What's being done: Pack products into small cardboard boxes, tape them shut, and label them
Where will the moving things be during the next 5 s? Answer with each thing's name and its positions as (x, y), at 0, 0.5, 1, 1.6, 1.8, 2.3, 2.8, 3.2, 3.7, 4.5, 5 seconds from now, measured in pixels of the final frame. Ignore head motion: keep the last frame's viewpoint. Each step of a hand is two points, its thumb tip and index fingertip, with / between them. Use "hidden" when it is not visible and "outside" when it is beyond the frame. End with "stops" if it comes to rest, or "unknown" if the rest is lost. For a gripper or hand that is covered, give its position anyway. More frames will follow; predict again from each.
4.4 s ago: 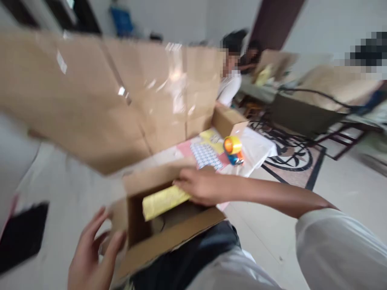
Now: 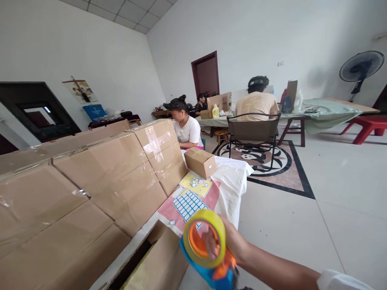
small cardboard box: (154, 264) (154, 264) (154, 264) (154, 264) (141, 277) (150, 276) (145, 276) (130, 283) outside stops
tape dispenser with yellow tape: (204, 212) (207, 198) (208, 188) stops
sheet of blue-bordered labels: (190, 205) (190, 205) (190, 205) (190, 205) (190, 205) (190, 205) (190, 205) (187, 208) (188, 214) (186, 229) (196, 218)

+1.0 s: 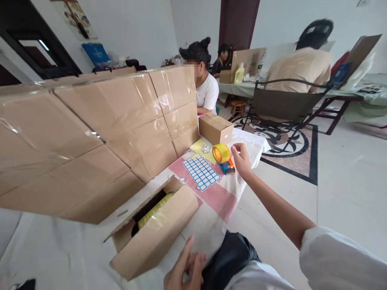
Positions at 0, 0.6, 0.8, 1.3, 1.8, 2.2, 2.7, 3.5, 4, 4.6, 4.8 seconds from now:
small cardboard box: (154, 226) (154, 226) (157, 217) (163, 217) (161, 217) (149, 220) (133, 228) stops
sheet of blue-bordered labels: (201, 172) (201, 172) (201, 172) (201, 172) (201, 172) (197, 172) (202, 177) (204, 190) (216, 183) (211, 180) (213, 180)
right hand: (228, 149)/(227, 152) (185, 224)/(188, 226) (169, 216)/(174, 217) (149, 211)/(151, 213) (159, 185)/(161, 172) (199, 174)/(205, 162) (205, 171)/(204, 171) (218, 178)/(222, 190) (219, 195)/(216, 206) (213, 200)/(208, 208) (213, 199)/(206, 207)

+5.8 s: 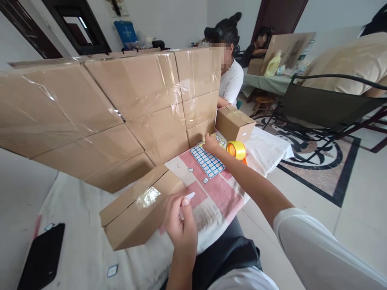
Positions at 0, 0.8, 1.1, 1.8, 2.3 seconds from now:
small label sticker: (189, 197) (203, 189) (199, 184) (180, 196) (178, 202)
left hand: (185, 201)/(193, 195) (174, 198)/(170, 190) (134, 209)/(129, 194) (134, 219)/(131, 199) (135, 217)/(131, 198)
right hand: (205, 145)/(202, 139) (204, 189)/(204, 192) (198, 185)/(197, 187) (183, 196)/(182, 198) (180, 205)/(177, 206)

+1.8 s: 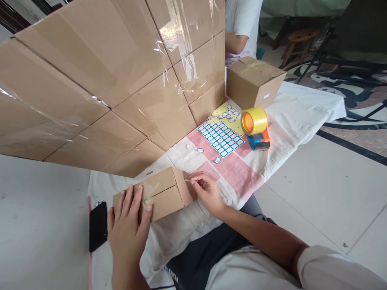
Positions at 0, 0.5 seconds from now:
right hand: (191, 180)/(191, 181) (189, 189)/(185, 190)

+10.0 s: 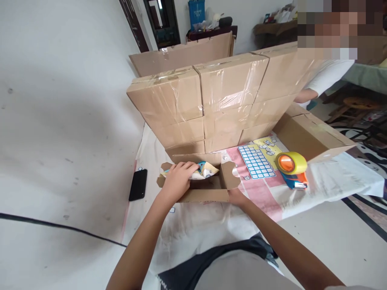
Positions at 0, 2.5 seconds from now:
small cardboard box: (200, 179) (223, 177)
right hand: (215, 196)/(216, 189) (232, 189)/(224, 182)

